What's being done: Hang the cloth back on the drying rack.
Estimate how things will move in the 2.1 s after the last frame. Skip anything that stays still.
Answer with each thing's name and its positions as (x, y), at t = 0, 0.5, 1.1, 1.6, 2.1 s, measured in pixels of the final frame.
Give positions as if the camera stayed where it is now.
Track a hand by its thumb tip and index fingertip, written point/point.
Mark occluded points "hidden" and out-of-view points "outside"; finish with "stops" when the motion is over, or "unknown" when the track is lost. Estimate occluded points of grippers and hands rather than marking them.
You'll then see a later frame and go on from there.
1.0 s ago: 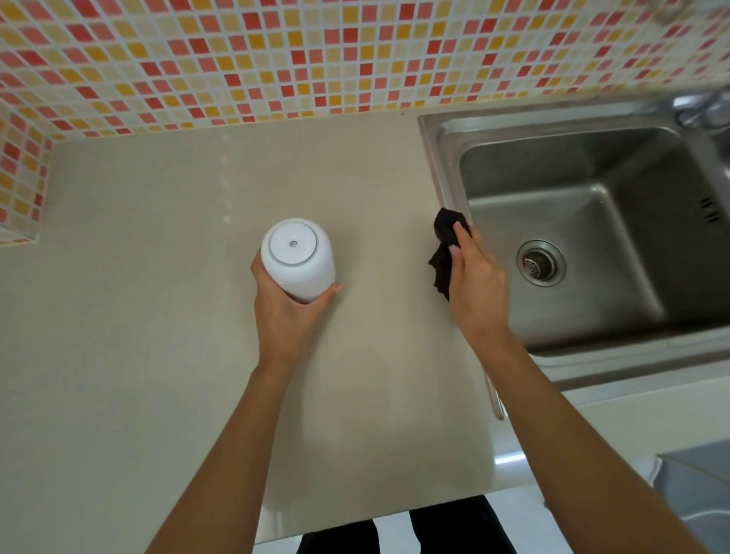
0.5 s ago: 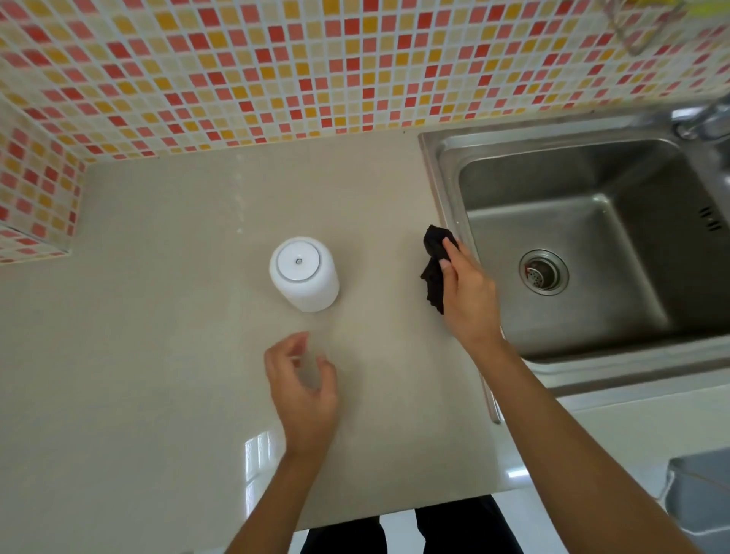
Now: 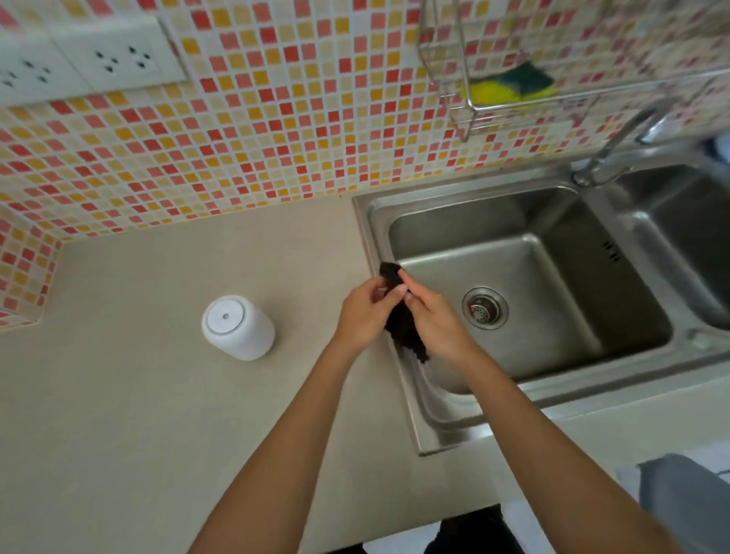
black cloth: (400, 314) (547, 243) (672, 49) (570, 80) (576, 81)
left hand: (402, 283)/(400, 289) (534, 221)/(535, 208) (674, 15)/outside (556, 41)/(546, 28) (576, 59)/(556, 48)
right hand: (407, 295)/(397, 271) (566, 215)/(560, 213) outside (609, 26)/(604, 26) (600, 67)/(585, 72)

